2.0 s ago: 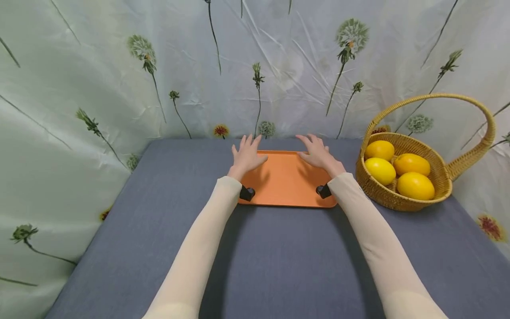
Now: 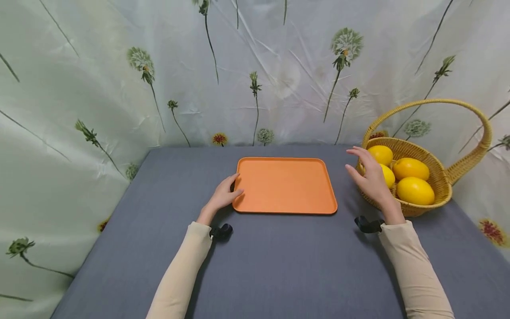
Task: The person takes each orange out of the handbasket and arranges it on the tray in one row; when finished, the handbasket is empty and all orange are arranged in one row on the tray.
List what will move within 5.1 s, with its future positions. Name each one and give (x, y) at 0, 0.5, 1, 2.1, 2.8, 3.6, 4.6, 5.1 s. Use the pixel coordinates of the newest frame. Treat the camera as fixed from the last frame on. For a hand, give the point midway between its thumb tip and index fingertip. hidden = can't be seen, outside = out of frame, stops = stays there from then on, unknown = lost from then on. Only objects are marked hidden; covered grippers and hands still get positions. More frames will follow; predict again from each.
yellow orange: (383, 176) (383, 176) (383, 176) (376, 173) (376, 168) (387, 164) (370, 162) (348, 163)
right hand: (346, 159) (365, 161) (374, 166) (369, 176) (374, 167) (391, 161) (374, 162) (353, 162)

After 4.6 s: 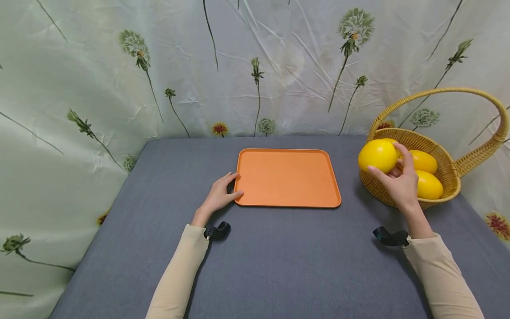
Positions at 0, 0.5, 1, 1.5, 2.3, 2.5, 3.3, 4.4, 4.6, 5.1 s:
yellow orange: (379, 157) (356, 158) (334, 157) (317, 157) (288, 159) (283, 157) (268, 159) (253, 150) (249, 150) (247, 149)
right hand: (382, 156) (360, 156) (337, 154) (319, 152) (288, 152) (282, 151) (265, 152) (252, 144) (248, 145) (247, 144)

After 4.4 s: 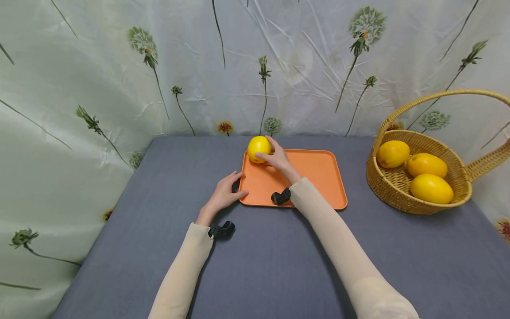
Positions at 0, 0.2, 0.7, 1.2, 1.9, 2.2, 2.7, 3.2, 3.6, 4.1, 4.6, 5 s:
right hand: (258, 144) (254, 144) (253, 144) (253, 143) (261, 149) (266, 151) (280, 155) (302, 159) (318, 162) (354, 160) (407, 155) (428, 163)

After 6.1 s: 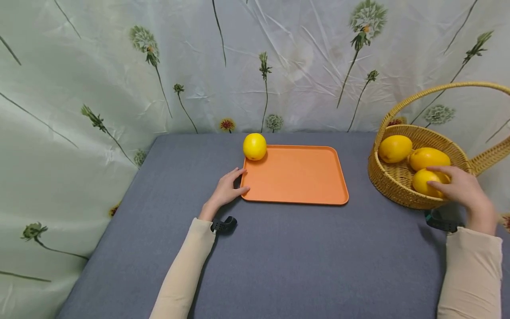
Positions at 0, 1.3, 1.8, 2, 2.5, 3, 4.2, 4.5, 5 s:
yellow orange: (431, 183) (426, 180) (427, 174) (428, 170) (429, 163) (426, 157) (411, 150) (399, 151) (376, 152)
right hand: (429, 175) (420, 170) (429, 161) (431, 157) (434, 148) (434, 144) (419, 140) (407, 141) (381, 142)

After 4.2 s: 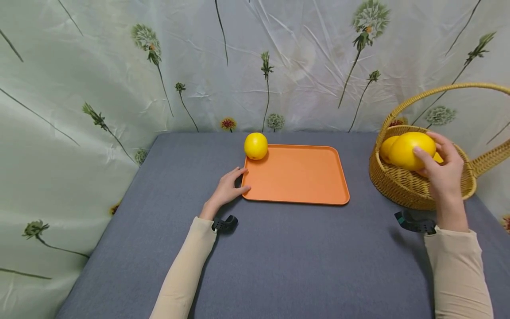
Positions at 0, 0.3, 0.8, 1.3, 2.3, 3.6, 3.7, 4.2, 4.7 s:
yellow orange: (413, 151) (402, 151) (378, 152) (364, 149) (331, 142) (301, 144) (300, 144) (290, 148) (289, 147)
right hand: (421, 141) (409, 142) (382, 142) (367, 138) (333, 130) (301, 132) (299, 133) (287, 137) (285, 142)

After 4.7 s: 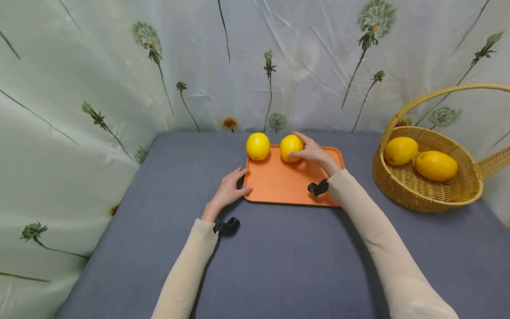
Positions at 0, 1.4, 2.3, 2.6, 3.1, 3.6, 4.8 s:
yellow orange: (292, 148) (281, 146) stops
right hand: (288, 142) (280, 142) (312, 146) (329, 146) (359, 145) (384, 143) (403, 142)

